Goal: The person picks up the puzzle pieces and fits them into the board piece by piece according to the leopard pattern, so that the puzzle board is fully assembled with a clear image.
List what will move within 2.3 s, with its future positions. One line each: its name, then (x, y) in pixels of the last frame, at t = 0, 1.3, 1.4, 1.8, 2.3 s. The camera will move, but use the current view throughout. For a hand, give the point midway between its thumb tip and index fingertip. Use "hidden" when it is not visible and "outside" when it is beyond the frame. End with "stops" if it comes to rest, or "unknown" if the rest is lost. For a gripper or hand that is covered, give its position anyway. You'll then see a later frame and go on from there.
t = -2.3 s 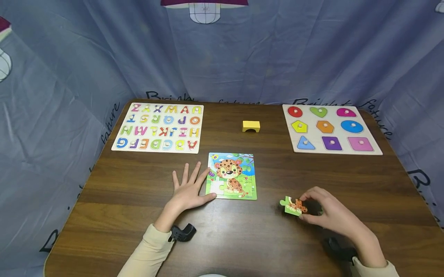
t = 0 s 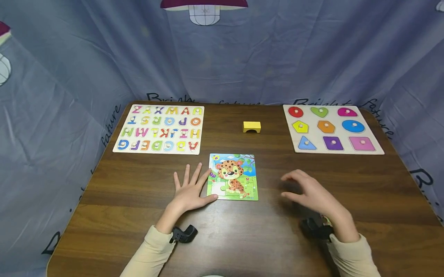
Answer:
green corner puzzle piece: hidden (330, 218) (327, 217) (286, 195) hidden
right hand: (287, 190) (337, 223) (334, 222) (294, 200) unknown

